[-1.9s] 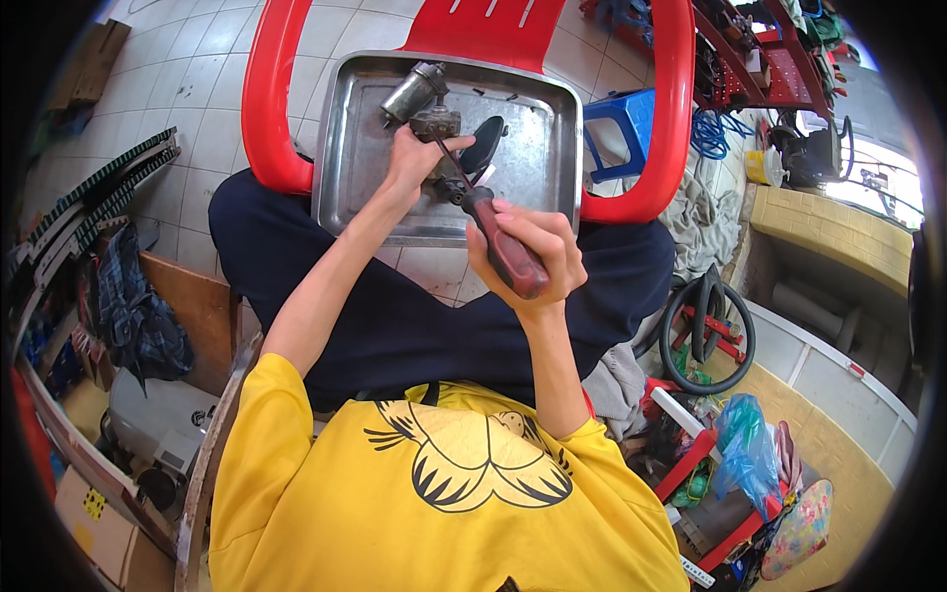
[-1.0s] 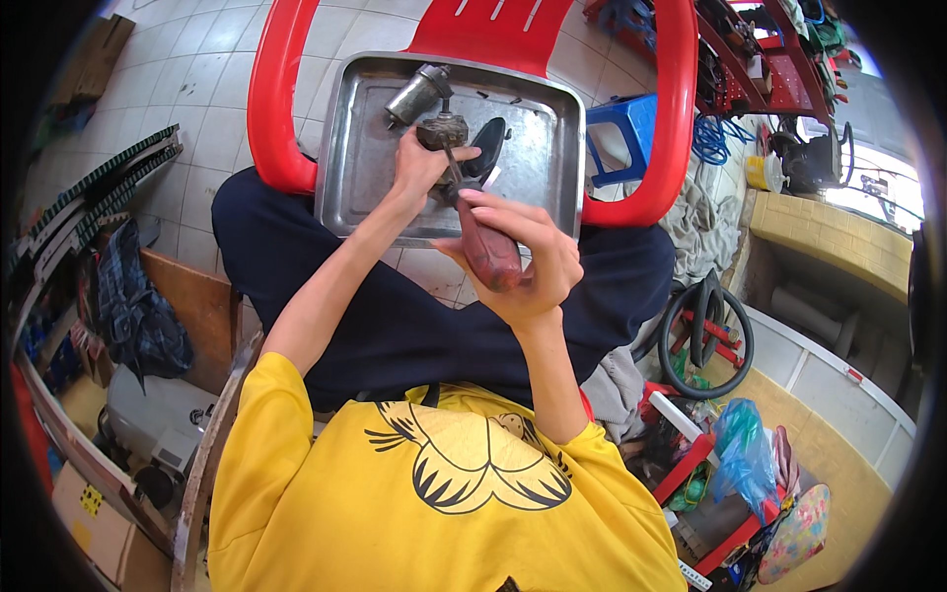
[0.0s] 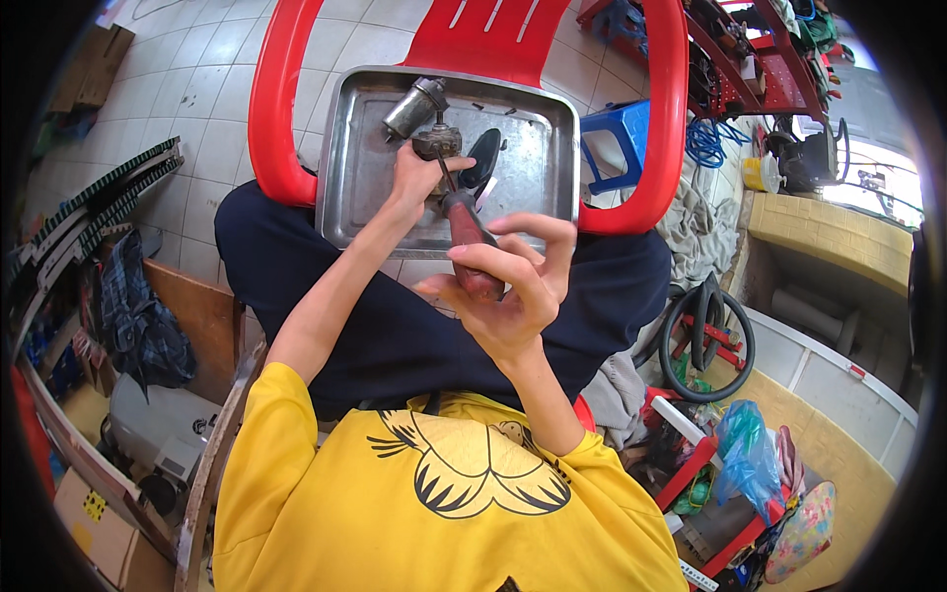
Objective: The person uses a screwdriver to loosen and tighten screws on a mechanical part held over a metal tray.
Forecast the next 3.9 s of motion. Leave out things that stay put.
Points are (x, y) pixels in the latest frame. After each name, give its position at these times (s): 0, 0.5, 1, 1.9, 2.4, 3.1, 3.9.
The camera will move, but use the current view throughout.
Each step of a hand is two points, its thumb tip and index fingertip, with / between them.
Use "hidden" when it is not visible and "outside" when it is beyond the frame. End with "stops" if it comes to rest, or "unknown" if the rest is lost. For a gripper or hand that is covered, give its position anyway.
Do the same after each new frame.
red and black screwdriver: (465, 226) (454, 228) (478, 208) (529, 150) (489, 222) (478, 234) (475, 231)
grimy metal motor part: (436, 148) (438, 147) (435, 146) (411, 140) (413, 137) (434, 154) (434, 155)
left hand: (472, 166)/(451, 144) (471, 165)/(450, 144) (467, 165)/(452, 145) (441, 135)/(424, 117) (432, 143)/(429, 139) (461, 167)/(445, 159) (465, 163)/(446, 155)
right hand: (416, 282)/(459, 242) (432, 276)/(484, 239) (467, 245)/(508, 207) (504, 130)/(546, 126) (427, 254)/(480, 195) (452, 260)/(476, 210) (460, 288)/(476, 257)

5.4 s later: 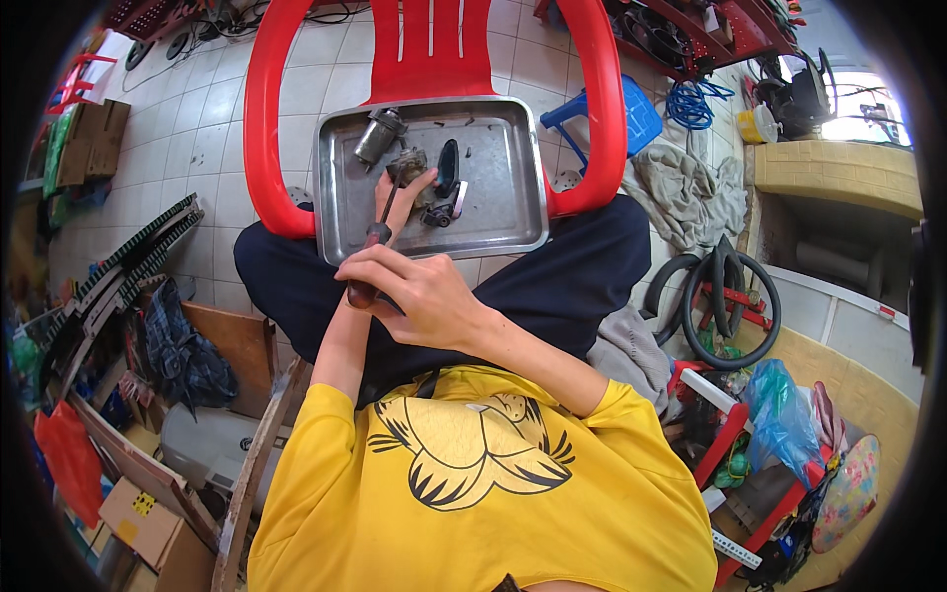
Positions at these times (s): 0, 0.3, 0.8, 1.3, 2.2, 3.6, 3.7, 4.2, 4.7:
right hand: (361, 301)/(351, 285) (360, 304)/(359, 279) (355, 303)/(357, 269) (365, 288)/(357, 264) (364, 292)/(342, 267) (385, 284)/(372, 245) (377, 291)/(363, 249) (370, 303)/(357, 264) (364, 288)/(357, 255)

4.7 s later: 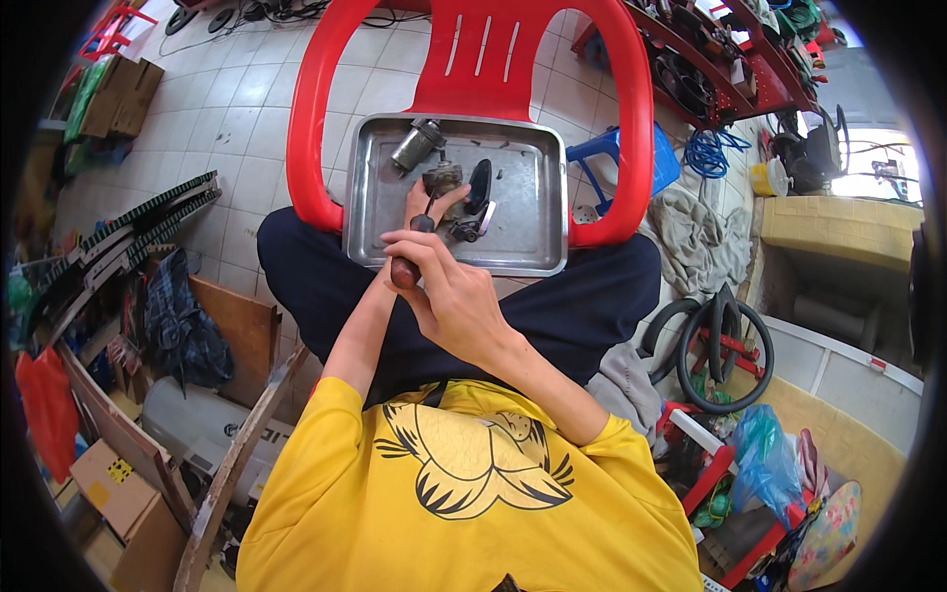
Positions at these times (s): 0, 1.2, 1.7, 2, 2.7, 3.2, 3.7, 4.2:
red and black screwdriver: (420, 228) (447, 252) (491, 255) (523, 241) (496, 240) (490, 240) (441, 238) (429, 231)
right hand: (395, 287)/(395, 254) (417, 289)/(434, 262) (467, 294)/(487, 282) (512, 259)/(527, 257) (480, 271)/(500, 260) (467, 274)/(492, 254) (431, 286)/(423, 251) (401, 280)/(398, 253)

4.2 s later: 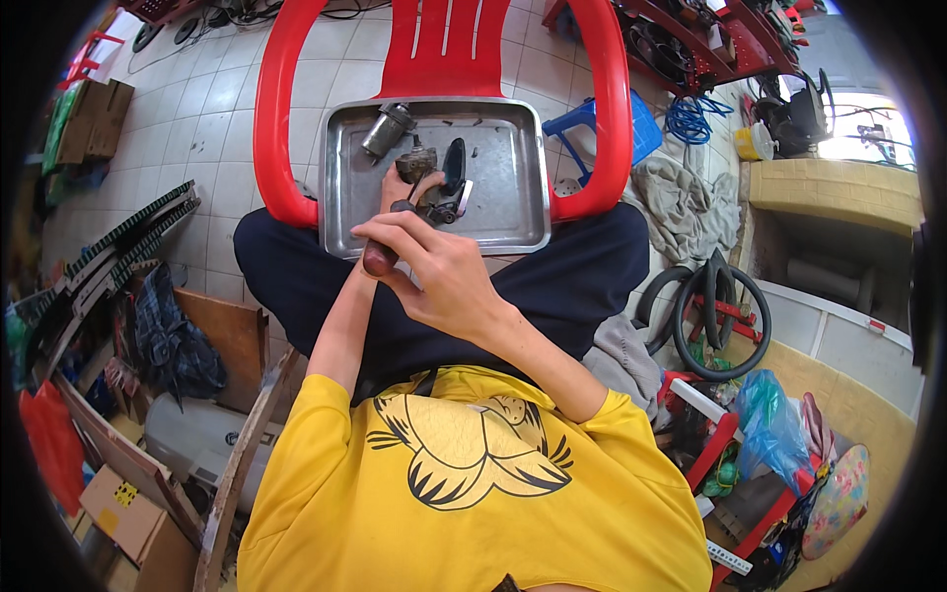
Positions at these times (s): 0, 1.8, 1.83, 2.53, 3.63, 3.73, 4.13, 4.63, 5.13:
red and black screwdriver: (398, 216) (441, 221) (442, 212) (420, 149) (435, 150) (428, 159) (426, 158) (430, 150) (430, 145)
grimy metal motor part: (417, 167) (405, 174) (401, 175) (354, 199) (364, 199) stops
left hand: (442, 175)/(426, 165) (428, 174)/(416, 169) (428, 175)/(413, 169) (379, 185)/(368, 188) (387, 192)/(375, 188) stops
right hand: (375, 270)/(368, 242) (424, 237)/(442, 206) (434, 228)/(452, 197) (453, 136)/(471, 109) (444, 149)/(483, 118) (444, 156)/(480, 123) (448, 150)/(471, 111) (453, 145)/(482, 114) (449, 139)/(481, 103)

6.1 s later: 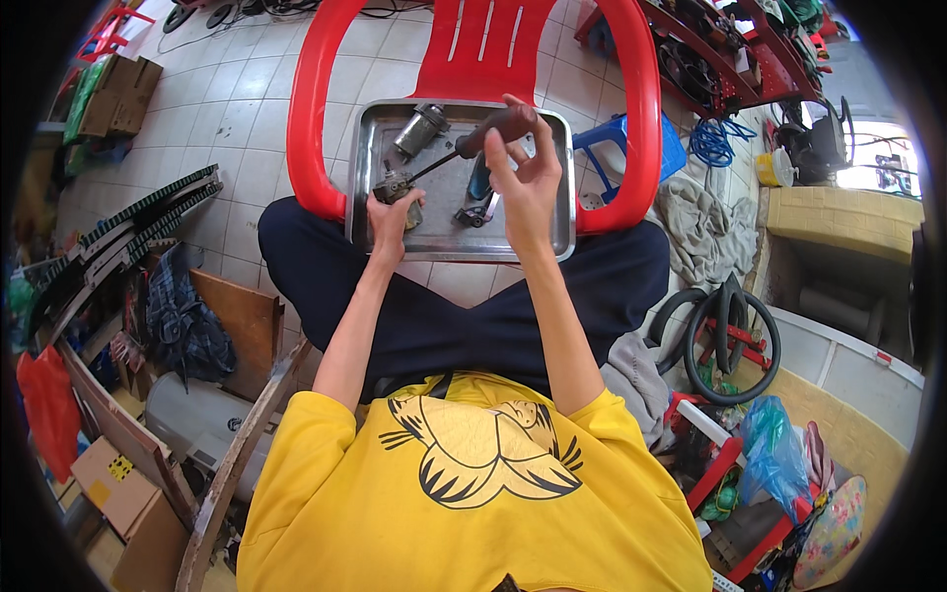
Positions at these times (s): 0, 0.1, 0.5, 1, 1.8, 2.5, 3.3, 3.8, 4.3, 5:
red and black screwdriver: (471, 144) (470, 153) (450, 147) (474, 158) (463, 150) (500, 171) (441, 184) (460, 176) (477, 140) (504, 145)
grimy metal motor part: (397, 195) (395, 196) (394, 195) (395, 195) (396, 194) (401, 194) (399, 197) (401, 194) (401, 191) (418, 189)
left hand: (420, 191)/(410, 189) (420, 191)/(410, 189) (420, 193)/(405, 186) (420, 192)/(406, 187) (421, 190)/(411, 189) (424, 192)/(412, 188) (423, 190)/(401, 183) (424, 189)/(406, 184) (428, 185)/(410, 184) (442, 190)/(411, 172)
right hand: (484, 138)/(513, 109) (481, 140)/(508, 112) (466, 145)/(490, 112) (486, 138)/(509, 107) (471, 144)/(490, 110) (504, 145)/(523, 117) (425, 189)/(427, 158) (434, 176)/(445, 146) (467, 136)/(491, 119) (522, 163)/(529, 149)

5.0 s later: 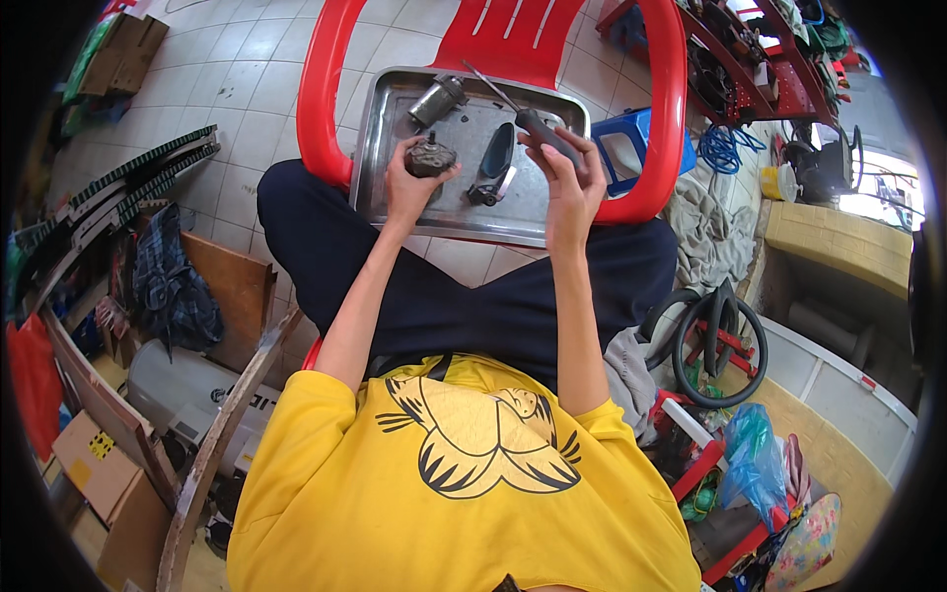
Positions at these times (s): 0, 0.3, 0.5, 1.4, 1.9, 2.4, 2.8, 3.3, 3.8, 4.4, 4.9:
red and black screwdriver: (531, 124) (491, 137) (491, 139) (478, 190) (493, 190) (510, 228) (490, 230) (495, 228) (447, 223) (396, 221) (405, 226)
grimy metal motor part: (429, 161) (428, 169) (432, 163) (417, 192) (417, 180) stops
left hand: (453, 165)/(422, 143) (427, 140)/(438, 152) (422, 138)/(440, 155) (420, 182)/(424, 194) (423, 185)/(397, 182) (416, 160)/(385, 164) (426, 163)/(390, 162) (436, 165)/(397, 163) (424, 174)/(392, 168) (426, 192)/(402, 171) (413, 207)/(403, 174)
right hand: (548, 145)/(555, 132) (519, 159)/(516, 147) (504, 166)/(507, 149) (480, 206)/(485, 195) (499, 208)/(509, 195) (504, 251)/(526, 230) (486, 256)/(509, 234) (485, 255)/(510, 231) (414, 255)/(450, 216) (390, 237)/(401, 200) (394, 248)/(402, 209)

